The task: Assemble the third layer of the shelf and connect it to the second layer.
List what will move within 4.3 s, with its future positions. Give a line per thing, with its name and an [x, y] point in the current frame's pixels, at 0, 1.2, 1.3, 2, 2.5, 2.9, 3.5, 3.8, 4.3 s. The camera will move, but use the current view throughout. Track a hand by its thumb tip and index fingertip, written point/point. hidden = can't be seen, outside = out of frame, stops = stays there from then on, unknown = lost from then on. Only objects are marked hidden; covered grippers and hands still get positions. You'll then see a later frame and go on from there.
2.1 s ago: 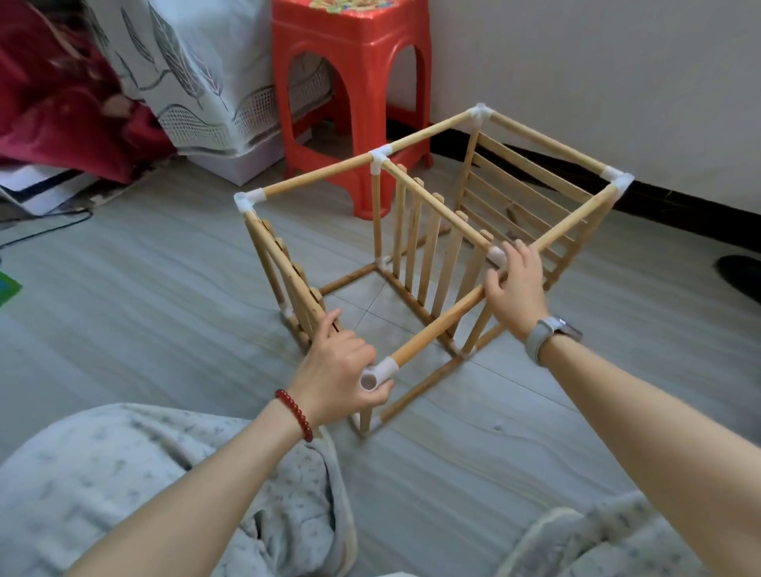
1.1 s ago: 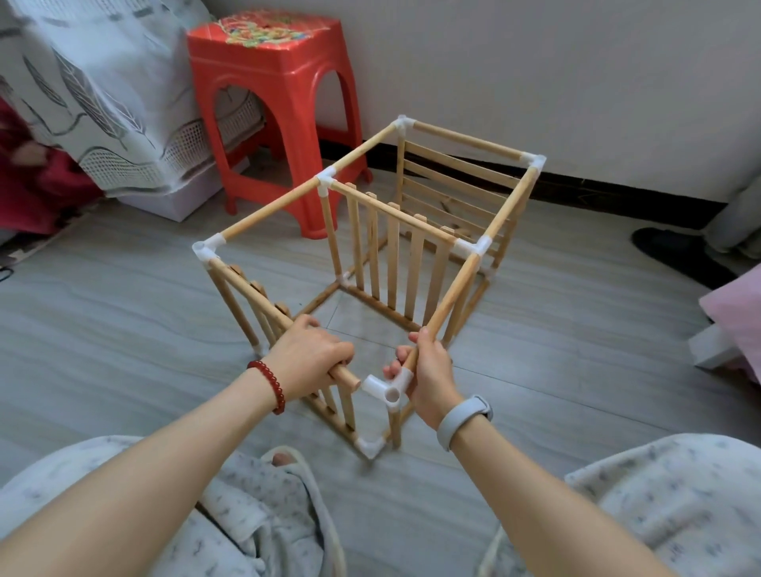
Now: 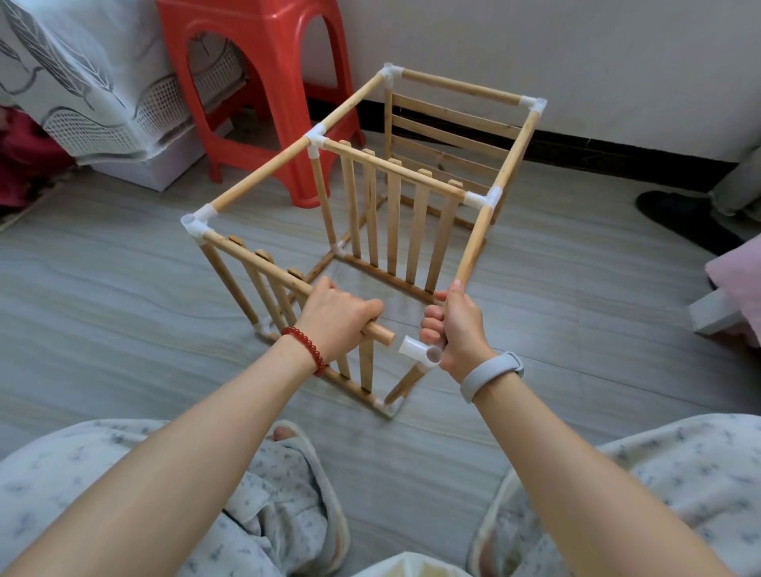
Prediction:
wooden slatted shelf with white connectors: [380, 232] [377, 231] [376, 231] [372, 227] [355, 225] [340, 227] [376, 219] [395, 200] [393, 220]
left hand: [379, 312]/[368, 316] [381, 312]/[370, 316] [383, 311]/[373, 315] [384, 315]/[371, 316] [377, 313]/[370, 318] [373, 313]/[364, 314] [356, 335]/[388, 299] [485, 209]/[477, 177] [496, 194]/[488, 193]
right hand: [454, 279]/[435, 296] [461, 262]/[438, 278] [462, 264]/[441, 281] [443, 279]/[464, 257] [425, 295]/[411, 282] [426, 296]/[408, 284] [453, 262]/[433, 253] [498, 282]/[491, 275] [440, 334]/[449, 328]

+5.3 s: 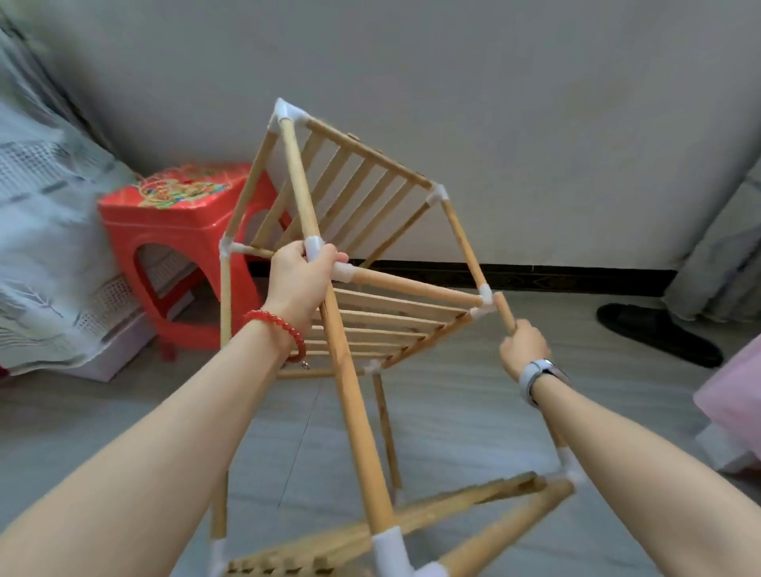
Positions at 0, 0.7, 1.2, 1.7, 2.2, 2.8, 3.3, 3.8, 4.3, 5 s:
wooden slatted shelf with white connectors: [363, 333] [331, 457] [335, 462] [332, 514] [324, 493] [320, 491] [315, 487] [317, 482] [303, 538] outside
left hand: [330, 241]/[344, 250] [226, 461]/[224, 473] [332, 418]/[320, 422] [333, 479]/[321, 484] [342, 370]/[334, 348] [330, 368]/[327, 355] [305, 345]/[297, 378] [311, 342]/[307, 368] [395, 517]/[395, 492] outside
right hand: [510, 339]/[513, 334] [457, 345]/[454, 343] [457, 339]/[450, 342] [399, 348]/[388, 346] [355, 350]/[346, 343] [355, 355]/[345, 345] [350, 366]/[366, 359] [344, 365]/[351, 356] [535, 527]/[513, 505] outside

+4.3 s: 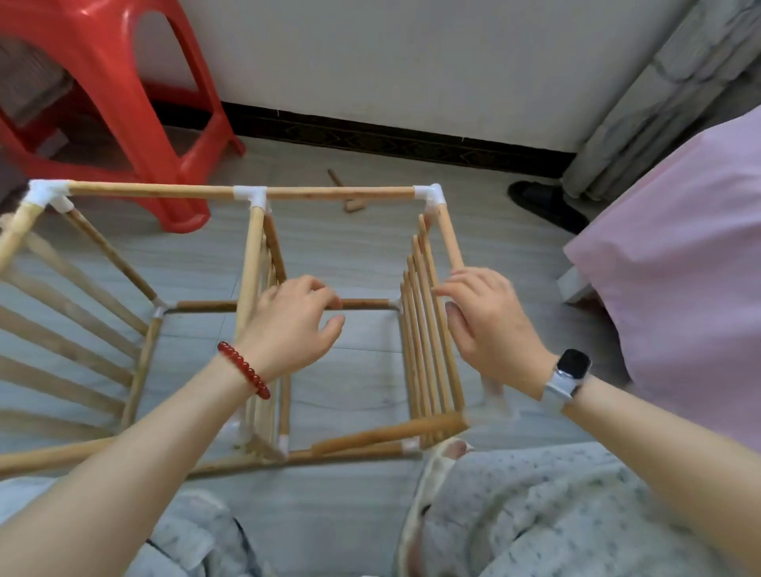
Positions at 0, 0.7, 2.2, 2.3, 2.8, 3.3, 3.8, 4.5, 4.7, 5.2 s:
wooden slatted shelf with white connectors: [259, 327] [250, 357] [250, 349] [249, 351] [249, 348] [255, 348] [316, 361] [309, 371] [302, 374] [298, 363]
left hand: [340, 308]/[338, 296] [243, 353]/[235, 406] [243, 349]/[242, 398] [243, 349]/[239, 400] [261, 351]/[233, 339] [480, 402]/[462, 356] [510, 395]/[491, 385] [479, 390]/[471, 392] [481, 392]/[466, 383] [478, 387]/[451, 372]
right hand: [450, 299]/[434, 292] [311, 453]/[330, 430] [289, 433]/[313, 411] [289, 431]/[312, 413] [460, 345]/[461, 370] [502, 383]/[480, 372] [452, 414]/[455, 412] [453, 412]/[458, 417] [445, 415]/[443, 408] [427, 398]/[427, 387]

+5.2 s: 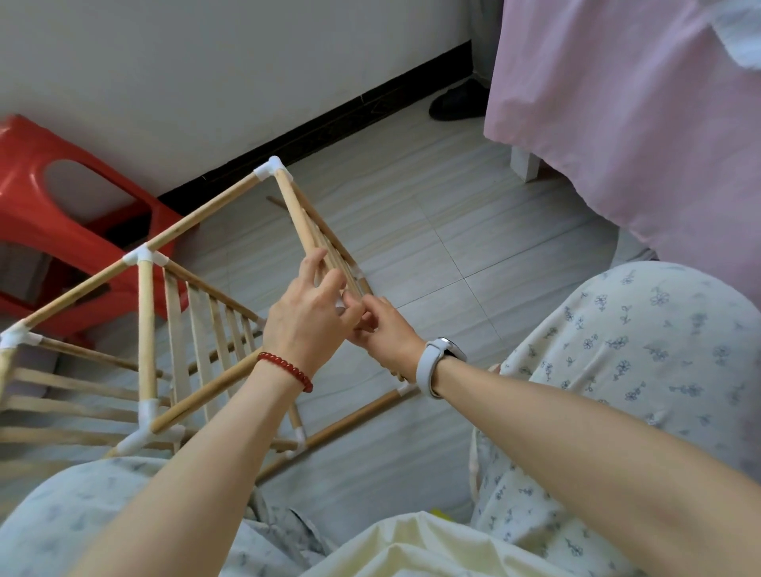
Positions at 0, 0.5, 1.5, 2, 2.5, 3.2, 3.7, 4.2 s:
wooden slatted shelf with white connectors: [202, 351] [189, 347] [148, 336] [148, 336] [144, 339] [128, 349] [120, 349] [78, 375]
left hand: [350, 293]/[337, 294] [329, 316]/[320, 292] [190, 368]/[183, 412] [159, 375]/[186, 404] [159, 375]/[187, 395] [196, 333]/[196, 390] [138, 358]/[187, 368] [170, 398]/[165, 389]
right hand: [344, 328]/[346, 319] [327, 352]/[339, 345] [235, 378]/[241, 389] [214, 406]/[227, 418] [213, 403]/[225, 422] [223, 405]/[237, 428] [231, 399]/[242, 421] [218, 339]/[210, 344]

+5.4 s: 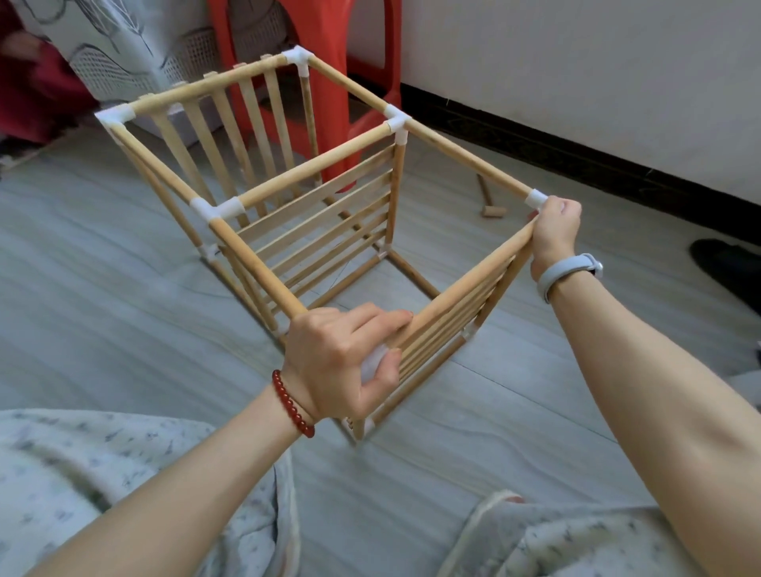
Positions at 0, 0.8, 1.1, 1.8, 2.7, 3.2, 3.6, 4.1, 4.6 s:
wooden slatted shelf with white connectors: [339, 226] [271, 271] [267, 279] [232, 292] [256, 230] [346, 246] [352, 255] [345, 243] [348, 242]
left hand: [398, 342]/[408, 321] [247, 343]/[259, 331] [344, 415]/[345, 393] [323, 426]/[356, 398] [381, 230]/[399, 266] [467, 376]/[446, 371] [450, 400]/[428, 391] [446, 400]/[418, 399] [444, 409]/[420, 406]
right hand: [553, 202]/[546, 201] [251, 398]/[277, 346] [283, 383]/[320, 397] [292, 383]/[325, 384] [364, 180]/[385, 215] [479, 349]/[477, 372] [486, 327]/[478, 356] [478, 325]/[478, 358] [480, 320]/[475, 354]

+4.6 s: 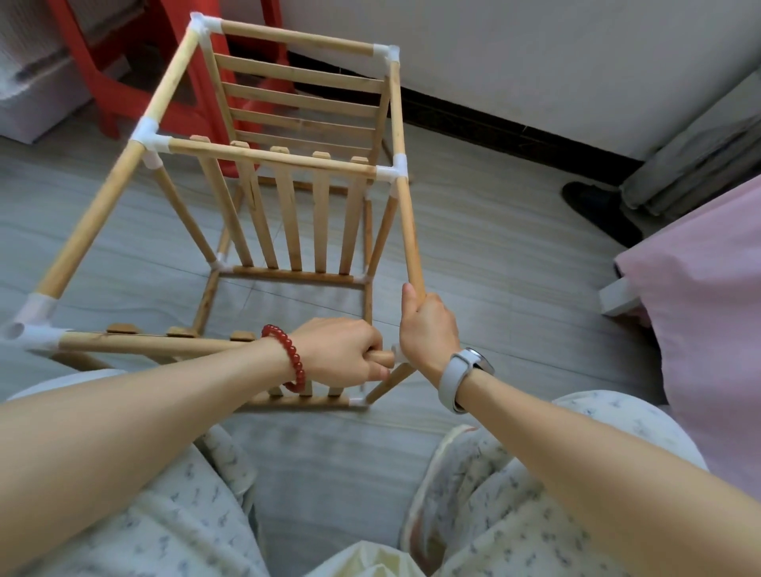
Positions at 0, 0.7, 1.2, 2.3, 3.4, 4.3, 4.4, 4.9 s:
wooden slatted shelf with white connectors: [271, 226] [273, 226] [253, 224] [256, 182] [192, 238] [177, 227] [177, 232] [189, 233]
left hand: [393, 363]/[372, 366] [371, 350]/[372, 323] [356, 353]/[353, 357] [416, 259]/[382, 274] [272, 376]/[279, 373] [210, 314]/[197, 301] [266, 365]/[257, 346] [319, 386]/[317, 386]
right hand: [409, 280]/[410, 310] [403, 288]/[403, 314] [404, 284]/[409, 308] [400, 169]/[387, 191] [247, 300]/[264, 328] [260, 293]/[276, 326] [256, 291]/[276, 331] [251, 295]/[274, 334]

